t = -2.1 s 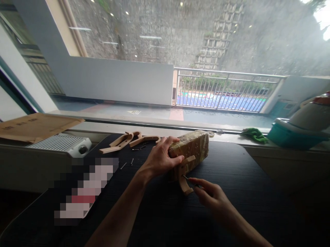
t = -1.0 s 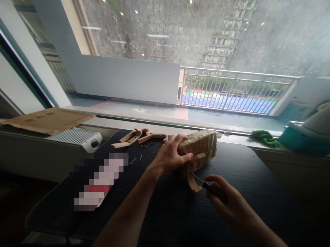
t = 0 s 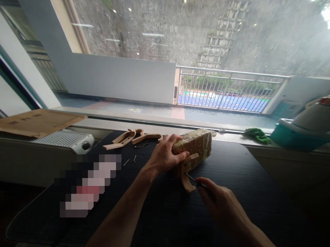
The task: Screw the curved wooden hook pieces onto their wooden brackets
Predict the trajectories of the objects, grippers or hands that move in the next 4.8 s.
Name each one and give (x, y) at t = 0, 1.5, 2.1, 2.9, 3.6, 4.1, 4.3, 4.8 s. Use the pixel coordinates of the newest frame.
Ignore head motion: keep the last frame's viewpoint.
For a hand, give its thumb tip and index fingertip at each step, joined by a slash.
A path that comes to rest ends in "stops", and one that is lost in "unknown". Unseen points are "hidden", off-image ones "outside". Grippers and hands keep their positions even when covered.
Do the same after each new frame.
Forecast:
black-handled screwdriver: (201, 185) (196, 183) (196, 185) (194, 181) (199, 189) (197, 184) (199, 185) (194, 181)
right hand: (202, 189)/(195, 180) (198, 181)/(192, 180) (206, 195)/(191, 189) (211, 196)/(194, 183) (203, 196)/(192, 181) (198, 187)/(191, 182) (199, 185)/(193, 182) (208, 193)/(193, 184)

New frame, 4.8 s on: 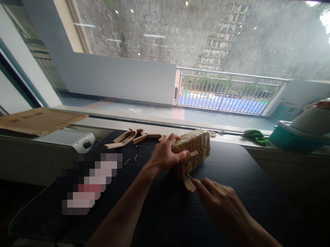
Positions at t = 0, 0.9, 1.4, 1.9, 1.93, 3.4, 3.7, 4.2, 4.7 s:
black-handled screwdriver: (194, 180) (194, 164) (194, 161) (212, 146) (210, 143) (187, 158) (185, 154) stops
tape-wrapped block: (193, 149) (188, 159) (186, 156) (191, 156) (192, 156) (203, 189) (202, 185) stops
curved wooden hook: (186, 172) (181, 164) (176, 158) (179, 163) (180, 162) (190, 165) (192, 165) stops
left hand: (186, 152)/(181, 141) (164, 150)/(167, 149) (185, 175)/(189, 166) (180, 172)/(188, 168) (181, 175)/(189, 169) (186, 170)/(185, 163) (185, 169)/(185, 163) (188, 172)/(185, 163) (190, 171)/(183, 165)
right hand: (207, 192)/(192, 183) (198, 164)/(195, 171) (198, 161)/(198, 168) (211, 143)/(207, 146) (211, 143)/(207, 146) (198, 156)/(197, 161) (194, 152)/(198, 157) (195, 153)/(196, 159) (191, 154)/(193, 158)

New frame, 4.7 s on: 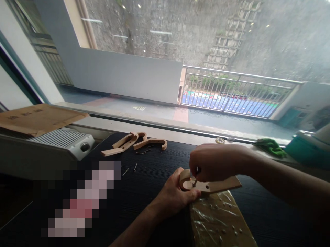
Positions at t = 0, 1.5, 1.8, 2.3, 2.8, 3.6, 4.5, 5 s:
black-handled screwdriver: (197, 173) (236, 172) (240, 174) (207, 181) (198, 180) (198, 179) (201, 173) (202, 182)
tape-wrapped block: (219, 218) (220, 224) (223, 227) (220, 225) (220, 227) (220, 227) (222, 224) (220, 228)
left hand: (200, 195)/(191, 184) (205, 214)/(202, 188) (203, 209)/(199, 181) (198, 198)/(196, 186) stops
right hand: (204, 176)/(205, 181) (224, 172)/(228, 179) (239, 176)/(237, 176) (214, 184)/(215, 192) (202, 178)/(209, 184) (197, 170)/(203, 174) (204, 176)/(203, 177) (203, 178)/(209, 179)

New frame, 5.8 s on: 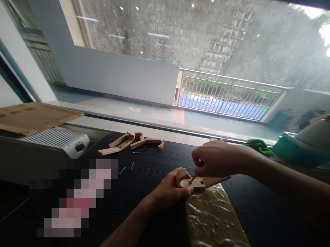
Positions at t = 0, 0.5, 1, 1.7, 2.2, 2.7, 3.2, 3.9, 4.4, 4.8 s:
black-handled screwdriver: (197, 172) (195, 171) (194, 170) (195, 168) (198, 166) (196, 165) (196, 168) stops
right hand: (198, 168)/(201, 168) (196, 164)/(203, 172) (200, 169)/(202, 175) (199, 165)/(202, 171) (201, 161)/(198, 165) (193, 153)/(202, 160) (193, 156)/(202, 164) (194, 159)/(202, 165) (199, 165)/(201, 169) (197, 164)/(200, 166)

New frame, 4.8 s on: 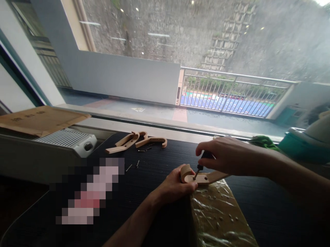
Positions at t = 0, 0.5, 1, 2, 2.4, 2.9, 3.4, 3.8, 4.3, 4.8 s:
black-handled screwdriver: (201, 165) (200, 164) (200, 169) (223, 177) (236, 170) (243, 175) (223, 167) (220, 168) (222, 168) (223, 168)
tape-wrapped block: (218, 213) (219, 212) (218, 212) (203, 189) (204, 178) (206, 180) (203, 192) (205, 198) stops
curved wooden hook: (204, 178) (203, 179) (202, 179) (196, 164) (200, 165) (203, 166) (197, 171) (195, 172) (196, 172) (198, 171)
metal screw: (129, 167) (129, 167) (129, 167) (129, 167) (129, 167) (129, 167) (129, 167) (129, 167) (158, 164) (196, 160)
left hand: (196, 187)/(194, 178) (197, 187)/(194, 179) (197, 188)/(194, 179) (191, 177)/(186, 156) (190, 183)/(185, 156) (195, 184)/(189, 157) (187, 177)/(180, 158) (132, 161)/(133, 165) (128, 170)/(130, 172) (194, 159)/(194, 161)
right hand: (200, 160)/(203, 163) (196, 155)/(208, 162) (200, 163)/(211, 170) (215, 176)/(216, 158) (219, 163)/(218, 156) (224, 166)/(222, 159) (213, 165)/(211, 159) (211, 168)/(209, 160) (212, 167)/(211, 159) (216, 165)/(211, 158)

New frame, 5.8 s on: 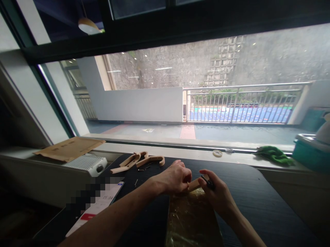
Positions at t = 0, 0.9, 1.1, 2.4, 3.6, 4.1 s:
black-handled screwdriver: (209, 183) (213, 183) (219, 190) (187, 174) (187, 171) (184, 170)
left hand: (190, 185)/(191, 186) (192, 187)/(193, 189) (192, 187)/(195, 182) (189, 186)/(188, 187) (184, 185)/(184, 189) (185, 186)/(183, 191)
right hand: (200, 180)/(199, 173) (209, 187)/(206, 174) (221, 191)/(212, 191) (192, 176)/(191, 184) (190, 168)/(193, 172) (186, 171)/(190, 171)

